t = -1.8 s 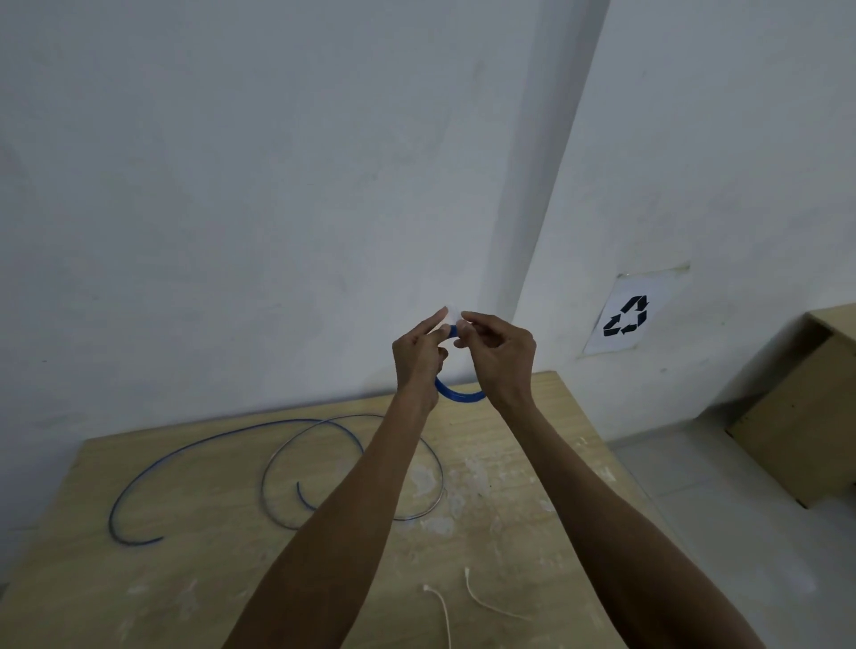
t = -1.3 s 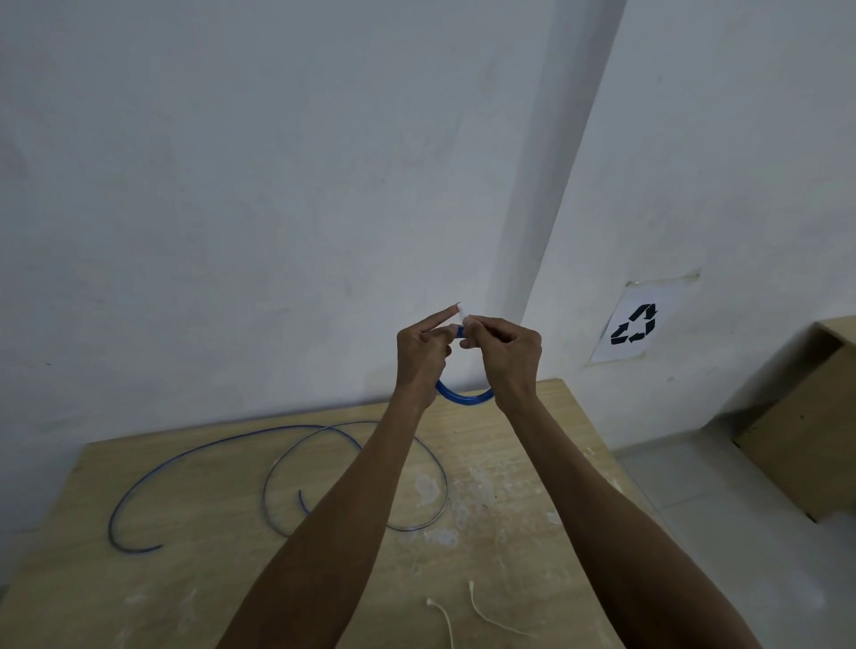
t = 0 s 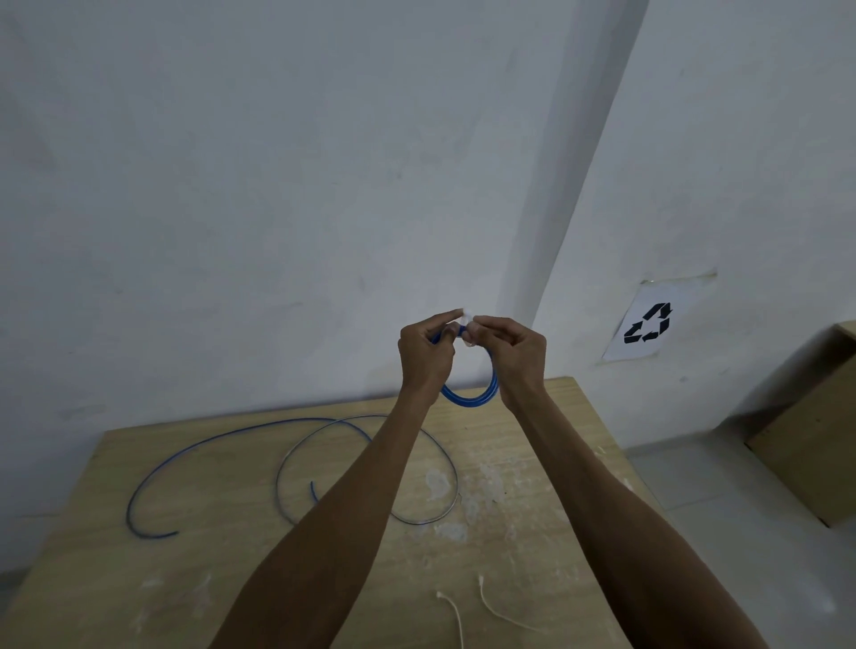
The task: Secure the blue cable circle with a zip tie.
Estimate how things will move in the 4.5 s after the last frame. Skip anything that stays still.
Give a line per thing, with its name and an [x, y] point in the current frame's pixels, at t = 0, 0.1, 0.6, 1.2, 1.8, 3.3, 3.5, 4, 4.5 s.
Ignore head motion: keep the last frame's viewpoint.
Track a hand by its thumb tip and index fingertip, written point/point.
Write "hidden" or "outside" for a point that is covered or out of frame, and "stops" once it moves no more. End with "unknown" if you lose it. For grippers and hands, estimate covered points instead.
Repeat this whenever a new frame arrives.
coiled blue cable: [467, 368] [467, 370] [472, 369] [478, 379] [460, 358] [460, 354] [458, 361] [451, 361] [442, 353]
white zip tie: [464, 322] [466, 325] [472, 331] [480, 325] [454, 323] [457, 311] [458, 311] [454, 311] [442, 318]
left hand: [449, 327]/[455, 311] [451, 329]/[457, 312] [455, 327]/[461, 315] [466, 338]/[476, 336] [440, 318]/[444, 317] [449, 317]/[445, 308] [453, 320]/[453, 311] [446, 319]/[448, 314] [424, 319]/[426, 316]
right hand: [476, 330]/[475, 323] [475, 331]/[476, 327] [481, 312]/[479, 312] [490, 293]/[490, 302] [477, 331]/[470, 319] [467, 288]/[458, 297] [462, 294]/[453, 299] [458, 291]/[452, 304] [465, 325]/[461, 321]

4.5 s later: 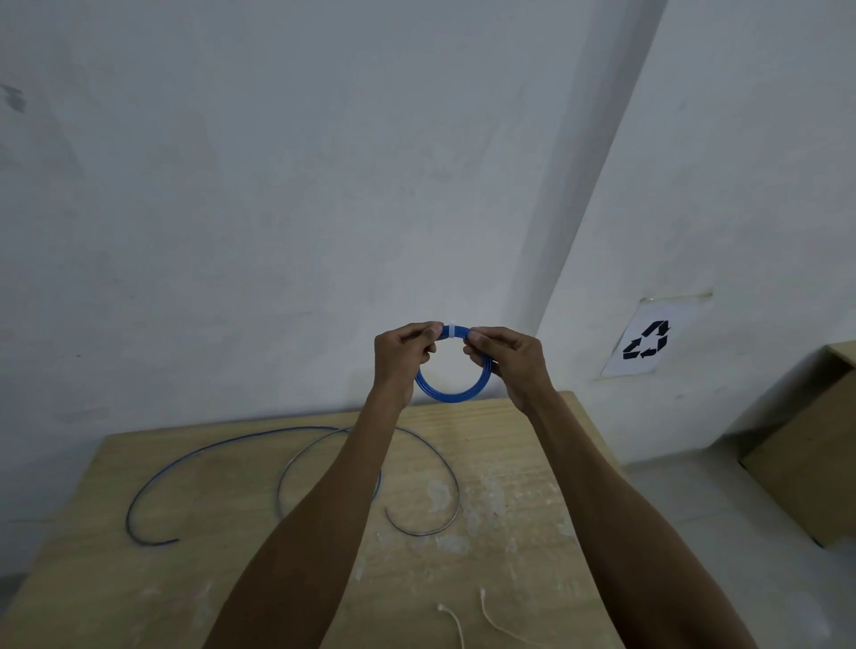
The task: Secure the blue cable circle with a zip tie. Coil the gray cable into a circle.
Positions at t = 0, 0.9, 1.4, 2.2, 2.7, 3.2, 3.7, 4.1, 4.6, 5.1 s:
coiled blue cable: [452, 364] [501, 372] [554, 389] [561, 412] stops
white zip tie: [452, 331] [495, 341] [544, 366] [537, 398] [530, 400] stops
gray cable: [336, 432] [336, 432] [336, 432] [336, 432] [336, 432] [336, 432] [336, 432] [345, 422] [323, 363] [383, 291]
left hand: [435, 330]/[437, 328] [481, 376]/[473, 358] [544, 399]/[528, 385] [553, 419]/[546, 408] [543, 429]/[534, 411] [529, 450]/[525, 430] [439, 487]/[449, 480] [426, 458]/[434, 463] [392, 339]/[397, 338] [366, 297]/[368, 289]
right hand: [476, 337]/[471, 333] [521, 382]/[530, 367] [571, 401]/[577, 392] [577, 416]/[577, 411] [565, 423]/[576, 410] [554, 441]/[568, 426] [505, 481]/[523, 465] [441, 480]/[448, 474] [432, 409]/[436, 405] [434, 346]/[430, 345]

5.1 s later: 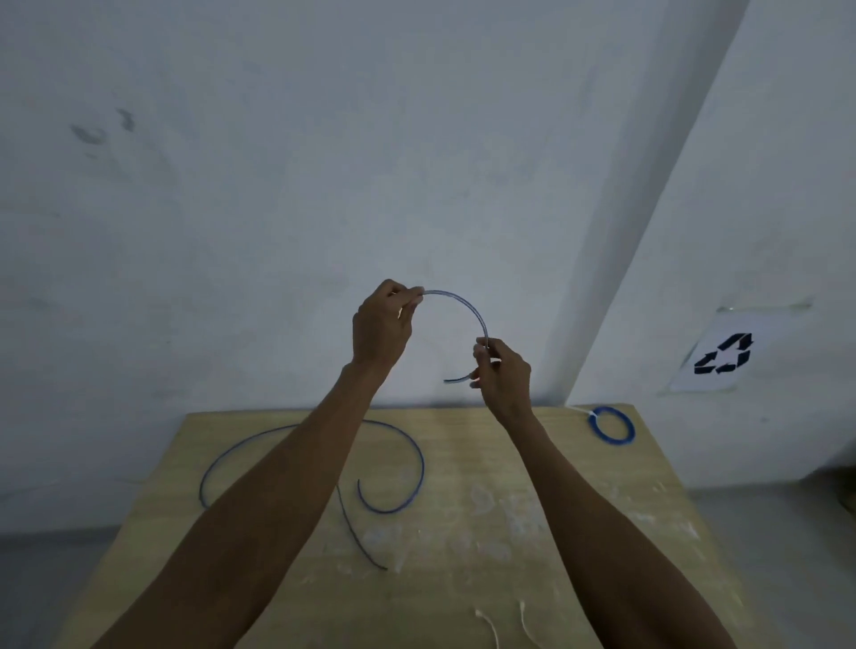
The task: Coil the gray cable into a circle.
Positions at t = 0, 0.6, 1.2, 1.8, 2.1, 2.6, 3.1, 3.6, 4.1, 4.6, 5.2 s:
gray cable: [435, 292] [414, 314] [430, 308] [433, 337] [426, 336] [431, 336] [424, 325] [424, 285] [431, 291] [440, 314] [442, 315]
left hand: [416, 297]/[418, 289] [402, 332]/[402, 329] [422, 307]/[429, 309] [429, 300]/[436, 297] [428, 295]/[427, 286] [433, 303]/[436, 291] [421, 287]/[427, 275] [415, 254]/[412, 245] [422, 258]/[421, 248] [405, 288]/[406, 277] [427, 298]/[429, 287]
right hand: [481, 348]/[477, 347] [489, 321]/[486, 323] [484, 312]/[481, 316] [493, 309]/[488, 296] [489, 312]/[485, 305] [493, 304]/[486, 292] [484, 305]/[482, 293] [452, 358]/[444, 381] [449, 351]/[448, 354] [484, 329]/[493, 315] [482, 322]/[477, 297]

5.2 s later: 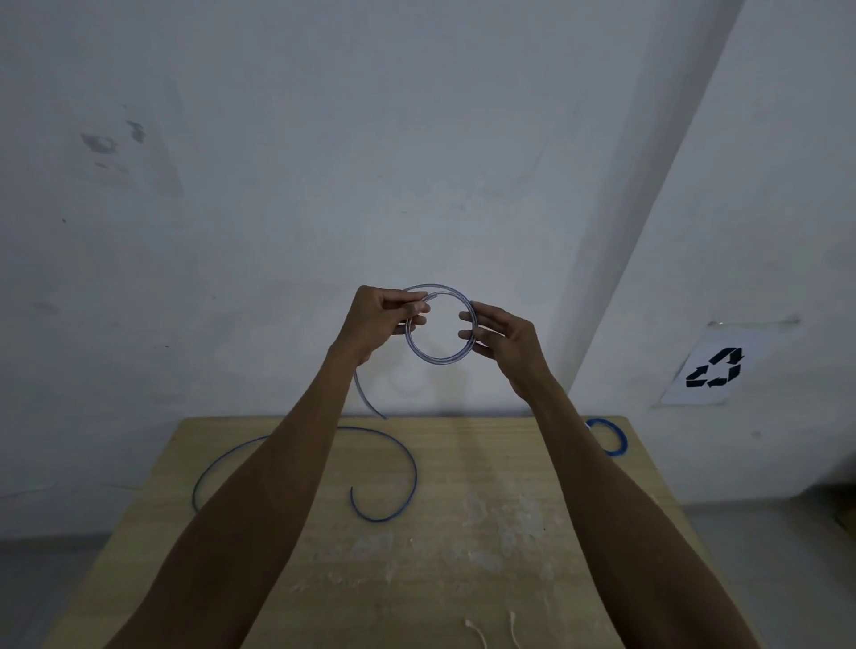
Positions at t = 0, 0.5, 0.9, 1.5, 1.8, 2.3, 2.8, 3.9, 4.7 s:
gray cable: [437, 325] [443, 331] [453, 341] [457, 347] [461, 351] [467, 354] [467, 360] [444, 359] [457, 346]
left hand: [421, 308]/[423, 298] [427, 313]/[432, 304] [436, 319]/[442, 310] [443, 328]/[443, 316] [450, 329]/[454, 320] [462, 330]/[460, 320] [456, 333]/[456, 321] [442, 331]/[444, 318] [449, 322]/[450, 307]
right hand: [474, 333]/[469, 308] [473, 322]/[474, 301] [474, 316]/[473, 305] [468, 320]/[476, 319] [470, 326]/[486, 326] [476, 334]/[490, 327] [480, 322]/[482, 322] [461, 332]/[460, 322] [485, 318]/[482, 314]

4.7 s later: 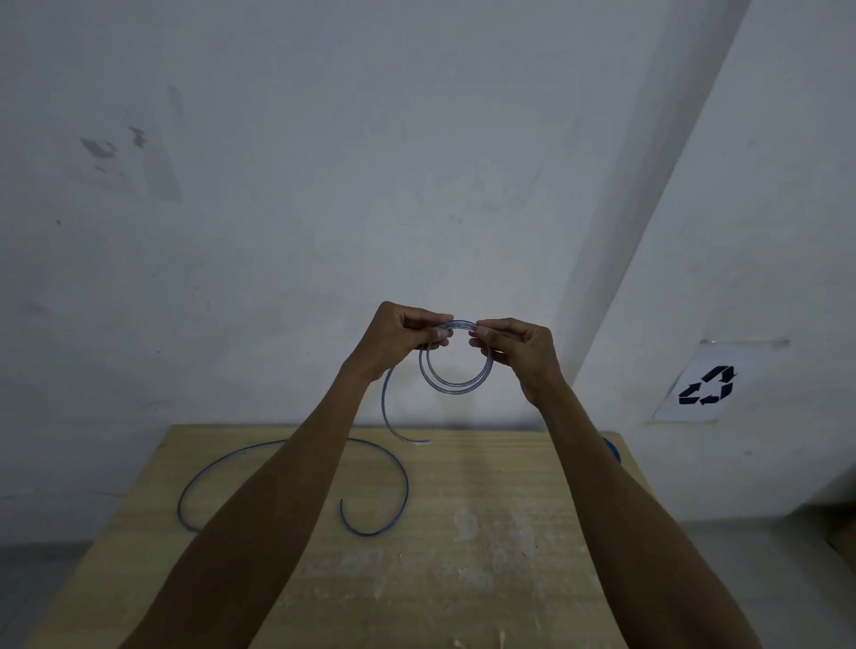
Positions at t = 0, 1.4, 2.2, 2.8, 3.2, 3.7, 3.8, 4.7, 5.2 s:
gray cable: [452, 359] [447, 341] [455, 372] [459, 358] [456, 360] [457, 354] [456, 351] [459, 302] [466, 333]
left hand: [445, 335]/[447, 319] [431, 321]/[431, 303] [445, 336]/[451, 328] [444, 341]/[442, 327] [440, 346]/[442, 326] [438, 339]/[440, 320] [437, 336]/[439, 319] [433, 304]/[430, 295] [438, 329]/[434, 323]
right hand: [480, 332]/[478, 327] [462, 338]/[466, 321] [468, 346]/[471, 335] [470, 332]/[474, 325] [479, 339]/[477, 329] [480, 336]/[479, 322] [478, 335]/[478, 322] [455, 386]/[464, 402] [504, 363]/[526, 341]

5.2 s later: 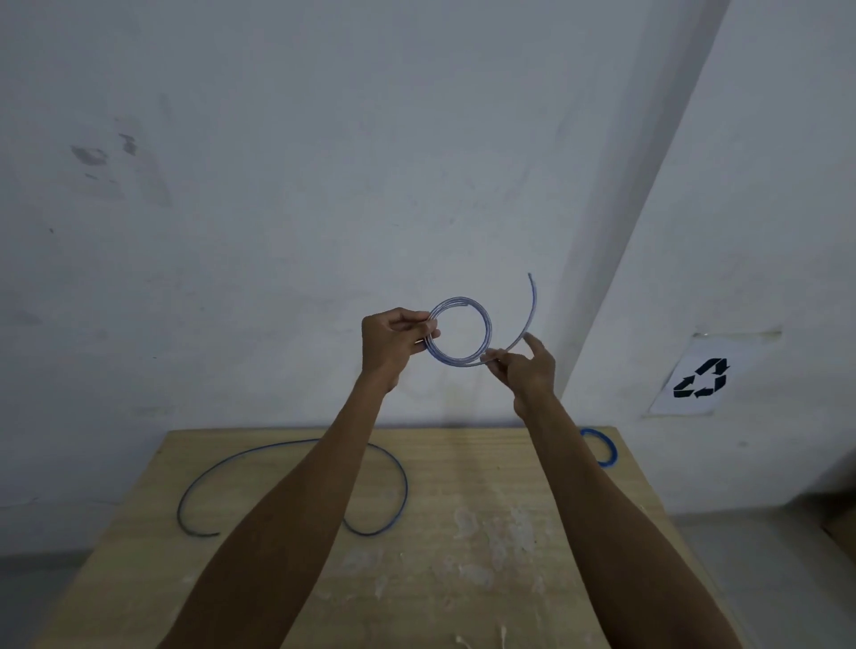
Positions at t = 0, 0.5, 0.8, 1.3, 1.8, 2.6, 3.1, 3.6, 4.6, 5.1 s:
left hand: [432, 328]/[428, 322] [424, 332]/[419, 326] [424, 326]/[418, 320] [432, 319]/[428, 314] [443, 316]/[446, 310] [455, 308]/[452, 302] [438, 304]/[447, 291] [450, 305]/[449, 290] [444, 309]/[455, 304] [443, 308]/[454, 302]
right hand: [498, 360]/[520, 338] [495, 343]/[502, 319] [483, 343]/[480, 316] [488, 329]/[481, 312] [488, 326]/[487, 315] [496, 329]/[494, 314] [485, 332]/[488, 308] [487, 328]/[488, 308] [492, 325]/[490, 308] [494, 323]/[491, 312]

